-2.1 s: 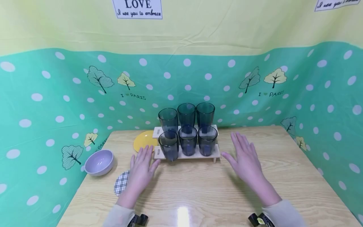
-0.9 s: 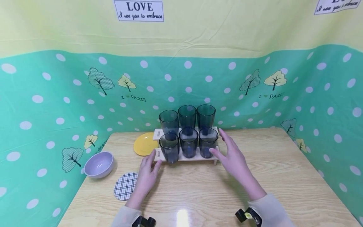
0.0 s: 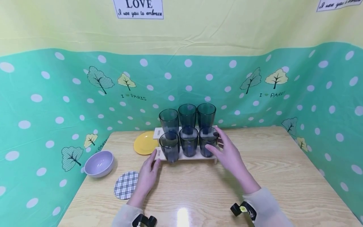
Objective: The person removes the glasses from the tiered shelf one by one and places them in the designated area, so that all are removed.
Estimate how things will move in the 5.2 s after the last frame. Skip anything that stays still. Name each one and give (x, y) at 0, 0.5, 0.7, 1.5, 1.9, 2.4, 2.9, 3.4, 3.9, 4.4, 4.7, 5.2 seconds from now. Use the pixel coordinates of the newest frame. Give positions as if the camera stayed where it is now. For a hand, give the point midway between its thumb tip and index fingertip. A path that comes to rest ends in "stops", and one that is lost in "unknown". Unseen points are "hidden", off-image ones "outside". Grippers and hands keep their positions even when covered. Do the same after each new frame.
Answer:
dark translucent glass: (208, 142) (208, 142) (208, 142) (208, 142) (209, 142) (213, 141) (225, 138) (236, 133) (235, 132) (232, 133) stops
right hand: (209, 136) (209, 136) (209, 137) (208, 138) (209, 139) (213, 138) (225, 135) (238, 128) (236, 127) (233, 128) stops

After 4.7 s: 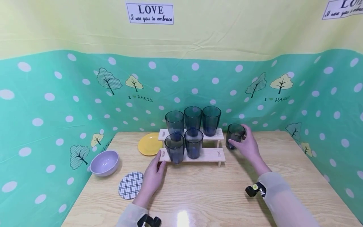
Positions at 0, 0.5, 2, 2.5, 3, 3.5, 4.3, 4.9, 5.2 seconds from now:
right hand: (236, 132) (235, 132) (241, 127) (227, 129) (208, 135) (195, 139) (190, 141) (192, 139) (193, 139)

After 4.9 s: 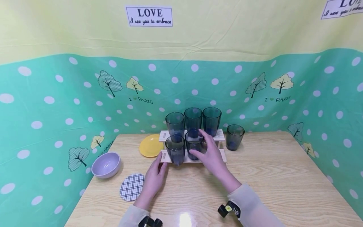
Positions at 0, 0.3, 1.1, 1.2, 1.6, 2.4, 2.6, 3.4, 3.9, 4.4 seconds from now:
dark translucent glass: (195, 145) (195, 145) (198, 147) (200, 146) (209, 147) (234, 149) (242, 149) (258, 143) (258, 141) (255, 139)
right hand: (193, 140) (193, 140) (197, 141) (199, 141) (209, 142) (235, 143) (244, 142) (261, 137) (262, 135) (258, 134)

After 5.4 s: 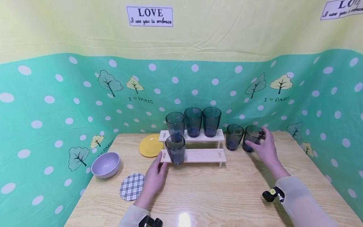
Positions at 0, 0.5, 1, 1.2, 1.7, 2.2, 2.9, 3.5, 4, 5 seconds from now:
right hand: (255, 134) (260, 131) (250, 129) (242, 129) (219, 133) (200, 136) (183, 142) (177, 144) (175, 145) (174, 145)

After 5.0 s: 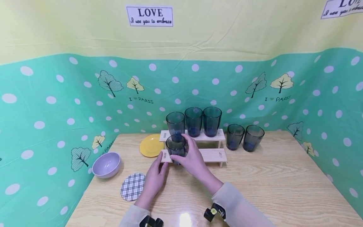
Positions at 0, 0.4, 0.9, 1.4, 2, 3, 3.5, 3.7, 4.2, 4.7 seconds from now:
dark translucent glass: (176, 149) (176, 150) (178, 153) (185, 154) (204, 156) (246, 151) (261, 149) (267, 148) (276, 147) (279, 144)
right hand: (174, 145) (174, 145) (175, 148) (182, 149) (202, 151) (246, 144) (262, 142) (268, 141) (279, 140) (284, 137)

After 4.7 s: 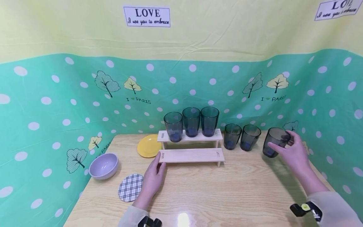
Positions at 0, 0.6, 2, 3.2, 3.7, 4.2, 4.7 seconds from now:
dark translucent glass: (275, 143) (273, 140) (268, 139) stops
right hand: (280, 136) (278, 134) (272, 133) (269, 118) (246, 113) (226, 112) (215, 112)

